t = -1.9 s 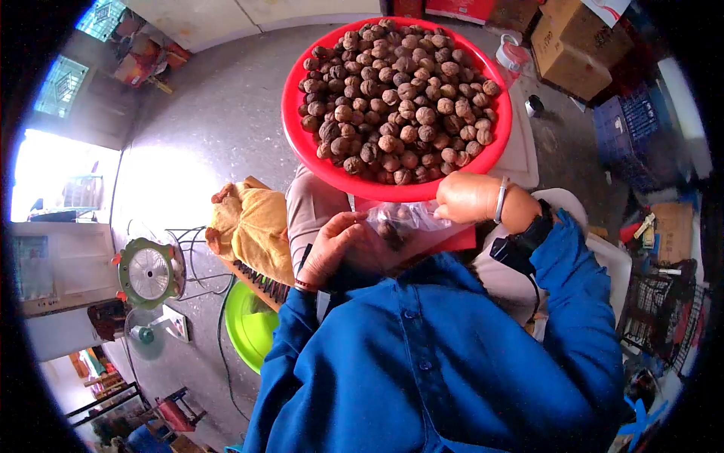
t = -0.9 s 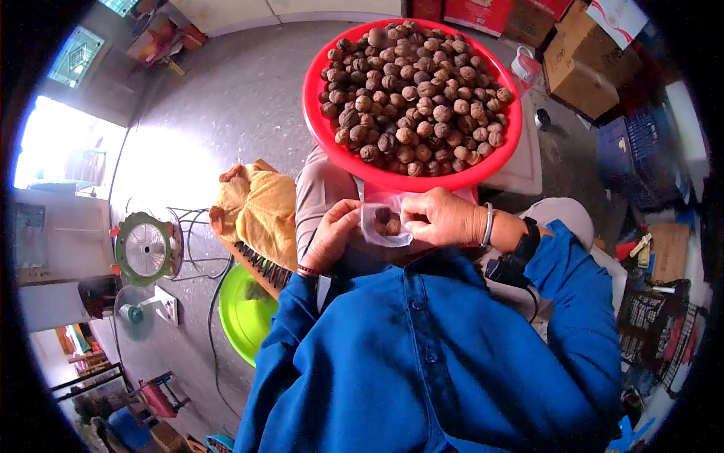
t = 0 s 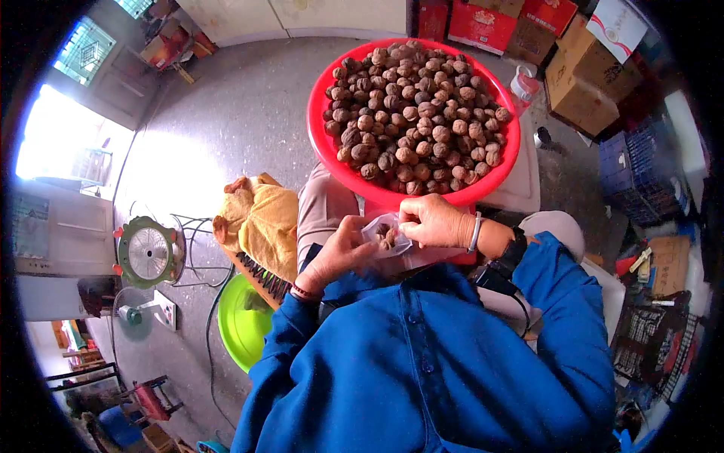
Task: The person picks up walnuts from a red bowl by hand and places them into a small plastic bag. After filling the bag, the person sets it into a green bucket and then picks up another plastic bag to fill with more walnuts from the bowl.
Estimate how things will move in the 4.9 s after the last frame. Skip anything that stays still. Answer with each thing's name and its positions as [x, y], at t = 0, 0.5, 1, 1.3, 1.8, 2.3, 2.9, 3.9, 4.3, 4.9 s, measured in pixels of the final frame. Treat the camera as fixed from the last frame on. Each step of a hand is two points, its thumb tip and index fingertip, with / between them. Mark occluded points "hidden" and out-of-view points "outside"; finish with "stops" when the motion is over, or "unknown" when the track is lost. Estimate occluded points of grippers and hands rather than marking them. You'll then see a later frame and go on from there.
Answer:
dark brown walnut: hidden [386, 161] [386, 161] [386, 161] [386, 161] [386, 159] [391, 188] hidden hidden hidden
light brown walnut: hidden hidden hidden hidden hidden hidden hidden [402, 172] [400, 168] [393, 191]
left hand: [374, 243]/[370, 223] [365, 229]/[369, 214] [367, 227]/[370, 205] [366, 228]/[372, 204] [368, 224]/[371, 199] [365, 225]/[372, 202] [363, 224]/[370, 200] [364, 230]/[369, 205] stops
right hand: [405, 223]/[405, 223] [402, 205]/[409, 205] [399, 166]/[403, 148] [391, 172]/[390, 145] [391, 170]/[385, 147] [390, 162]/[388, 148] [391, 194]/[388, 179] [405, 157]/[397, 152] [401, 169]/[403, 157] [397, 192]/[394, 178]

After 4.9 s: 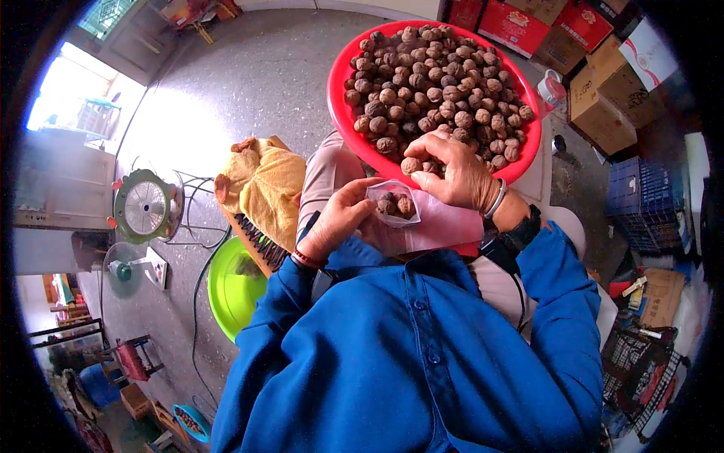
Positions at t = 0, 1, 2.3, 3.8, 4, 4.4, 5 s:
large brown walnut: hidden hidden [454, 114] [439, 127] [424, 148] [425, 151] [399, 197]
right hand: [415, 168]/[415, 153] [450, 121]/[452, 112] [457, 119]/[455, 98] [453, 120]/[439, 117] [437, 145]/[428, 136] [429, 147]/[432, 140] [458, 143]/[459, 133]

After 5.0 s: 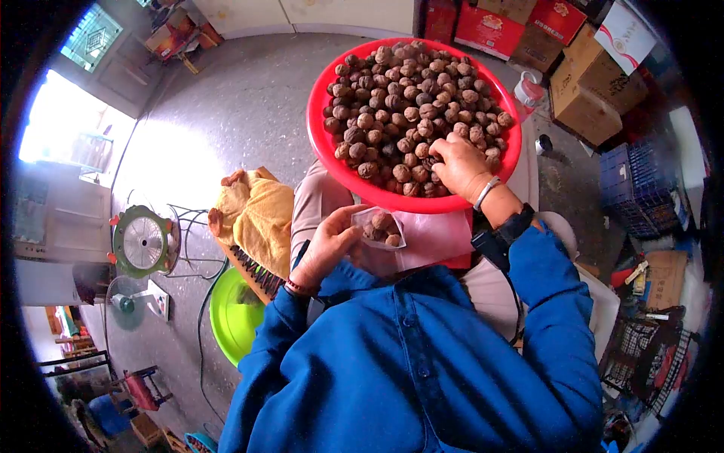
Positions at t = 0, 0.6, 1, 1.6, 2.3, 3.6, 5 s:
dark brown walnut: hidden [433, 161] [424, 159] [404, 186] hidden hidden hidden
left hand: [361, 228]/[367, 207] [358, 226]/[365, 206] [359, 227]/[366, 207] [361, 228]/[367, 206] [360, 225]/[364, 208] [363, 232]/[362, 223] [231, 312]/[229, 317]
right hand: [437, 161]/[437, 150] [434, 161]/[438, 154] [425, 162]/[420, 156] [407, 174]/[401, 171] [399, 230]/[410, 219] [384, 225]/[388, 226] [381, 190]/[386, 189]

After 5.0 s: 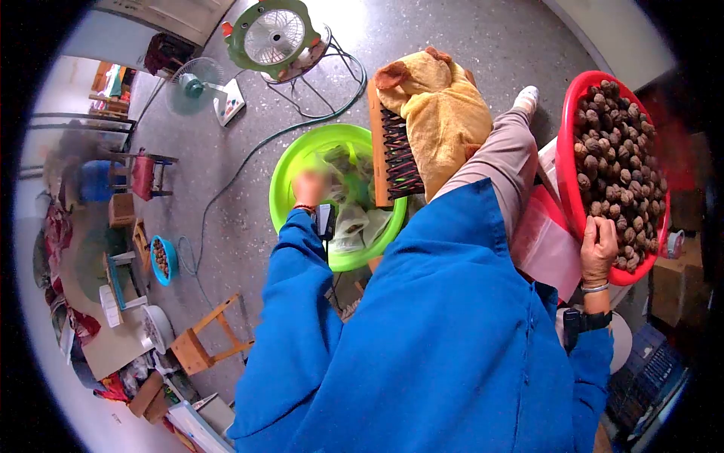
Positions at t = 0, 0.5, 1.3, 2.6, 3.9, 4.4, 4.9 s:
small translucent plastic bag: hidden hidden hidden [537, 236] [553, 230] [561, 235] [562, 242]
left hand: [326, 167]/[319, 170] [325, 167]/[319, 168] [350, 174]/[352, 171] [539, 224]/[537, 222] [546, 208]/[547, 198] [562, 199]/[565, 195] [564, 207]/[566, 204]
right hand: [592, 215]/[594, 218] [592, 215]/[593, 217] [593, 215]/[594, 218] [546, 253]/[545, 254] [564, 247]/[558, 251] [614, 239]/[615, 240] [599, 214]/[606, 211]

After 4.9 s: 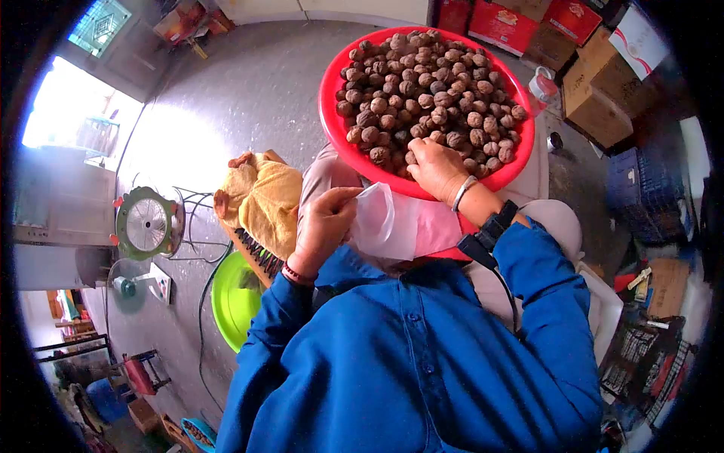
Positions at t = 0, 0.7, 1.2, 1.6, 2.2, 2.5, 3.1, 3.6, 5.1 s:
brown walnut: [413, 157] [380, 214] hidden hidden hidden hidden hidden hidden hidden
dark brown walnut: hidden hidden hidden hidden [453, 140] [451, 140] [388, 180] hidden hidden
right hand: [411, 162]/[416, 152] [382, 225]/[379, 200] [387, 225]/[382, 205] [401, 184]/[403, 178] [455, 145]/[456, 127] [455, 145]/[456, 128] [398, 186]/[394, 169] [444, 139]/[444, 133] [420, 151]/[427, 140]

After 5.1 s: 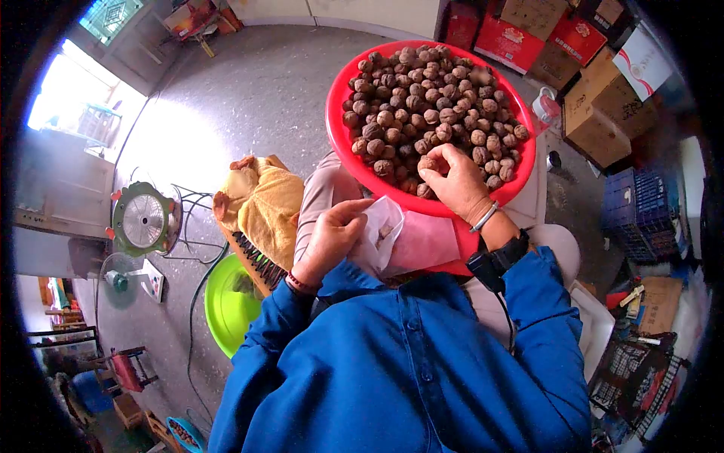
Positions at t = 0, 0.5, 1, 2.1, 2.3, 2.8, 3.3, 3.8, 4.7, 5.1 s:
light brown walnut: [428, 165] [390, 216] [379, 237] [377, 236] [377, 236] [380, 237] stops
light brown walnut: hidden hidden hidden [419, 166] [406, 175] hidden hidden hidden hidden hidden
brown walnut: hidden hidden hidden hidden hidden hidden [466, 168] [455, 179] [403, 210] [389, 231]
right hand: [425, 167]/[432, 157] [402, 200]/[405, 183] [430, 167]/[440, 161] [424, 168]/[422, 151] [414, 178]/[414, 163] [428, 173]/[430, 161] [465, 177]/[473, 172] [458, 174]/[459, 163] [406, 207]/[407, 197] [461, 164]/[467, 160]

